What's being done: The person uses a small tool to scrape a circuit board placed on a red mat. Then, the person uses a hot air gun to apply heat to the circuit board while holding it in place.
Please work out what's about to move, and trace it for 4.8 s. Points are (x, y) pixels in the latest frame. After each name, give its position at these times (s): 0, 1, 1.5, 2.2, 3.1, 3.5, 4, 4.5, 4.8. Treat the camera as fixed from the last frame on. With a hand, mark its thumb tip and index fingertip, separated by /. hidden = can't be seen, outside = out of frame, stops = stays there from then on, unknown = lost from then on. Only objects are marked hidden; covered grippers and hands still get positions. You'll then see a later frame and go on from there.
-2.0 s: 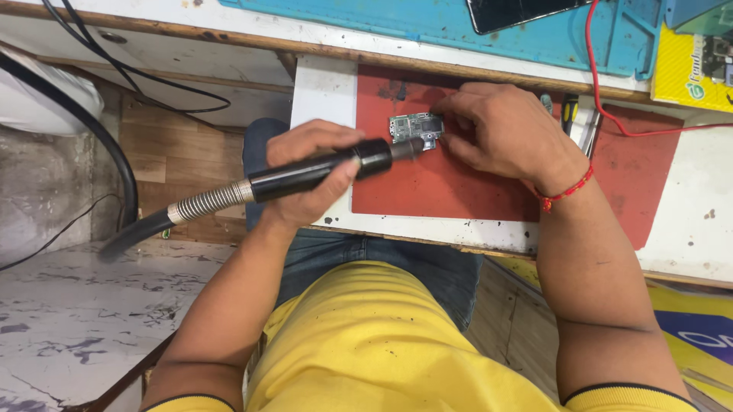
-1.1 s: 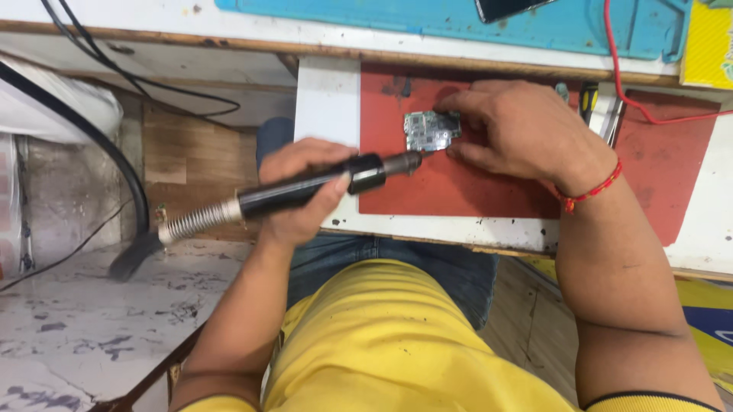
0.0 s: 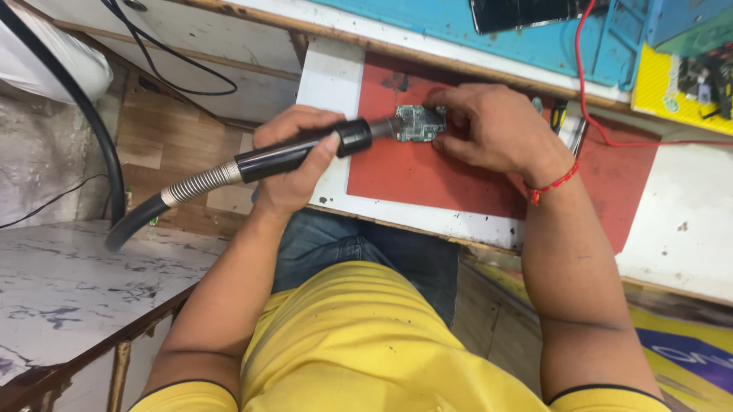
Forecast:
black hot air gun: (293, 153) (295, 147) (295, 149) (290, 145) (295, 147) (299, 150) (308, 155) (300, 151) (309, 157)
small green circuit board: (420, 122) (413, 115) (409, 117) (401, 117) (414, 112) (415, 113) (405, 124) (416, 114) (412, 118)
left hand: (339, 145)/(339, 127) (341, 137)/(339, 118) (340, 134)/(336, 118) (337, 134)/(331, 117) (337, 130)/(328, 111) (343, 141)/(339, 119) (349, 145)/(343, 122) (342, 138)/(337, 119) (349, 145)/(345, 123)
right hand: (444, 143)/(430, 101) (435, 130)/(431, 91) (435, 125)/(429, 92) (431, 123)/(425, 96) (441, 121)/(431, 92) (443, 122)/(433, 88) (437, 135)/(427, 107) (444, 126)/(442, 100) (437, 133)/(430, 104)

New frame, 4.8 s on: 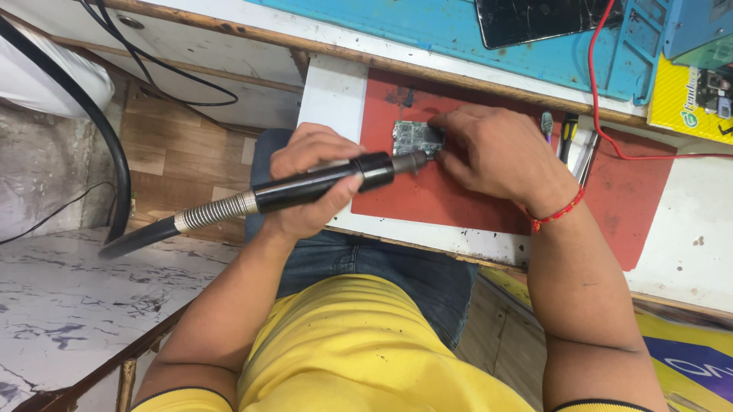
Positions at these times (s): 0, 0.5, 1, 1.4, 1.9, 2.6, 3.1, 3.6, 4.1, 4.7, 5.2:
small green circuit board: (418, 138) (422, 137) (434, 130) (419, 142) (415, 145) (415, 143) (413, 142) (424, 137) (414, 144) stops
left hand: (355, 172)/(350, 149) (350, 159)/(343, 139) (349, 156)/(340, 137) (358, 175)/(354, 150) (347, 178)/(345, 154) (340, 171)/(337, 150) (342, 170)/(340, 151) (350, 174)/(347, 154) (342, 167)/(338, 147) stops
right hand: (444, 154)/(437, 124) (449, 146)/(448, 122) (461, 141)/(459, 114) (446, 153)/(438, 124) (449, 153)/(443, 128) (448, 153)/(441, 125) (446, 151)/(439, 122) (454, 145)/(440, 112) (441, 153)/(437, 123) (443, 153)/(443, 131) (444, 152)/(441, 125)

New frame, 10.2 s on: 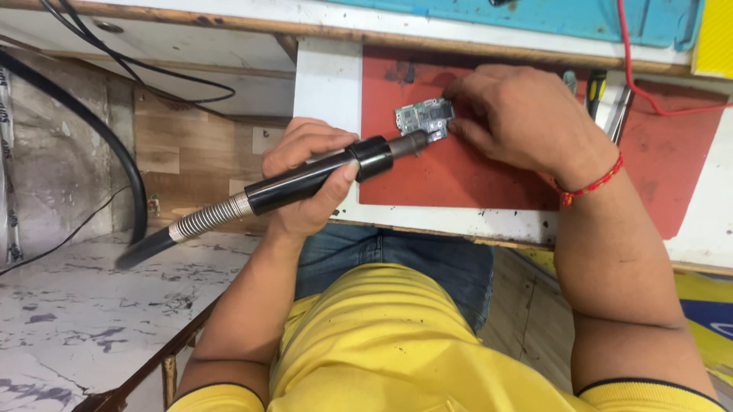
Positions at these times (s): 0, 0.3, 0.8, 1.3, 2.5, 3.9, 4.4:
black hot air gun: (307, 181) (312, 181) (310, 184) (305, 183) (301, 175) (283, 180) (294, 176)
left hand: (349, 157)/(340, 134) (355, 163)/(347, 138) (351, 163)/(344, 140) (346, 158)/(340, 138) (348, 160)/(343, 141) (333, 167)/(324, 143) (343, 164)/(335, 137)
right hand: (457, 124)/(452, 94) (458, 125)/(455, 97) (459, 124)/(452, 94) (450, 137)/(439, 94) (460, 131)/(446, 87) (451, 125)/(441, 95) (450, 126)/(442, 95)

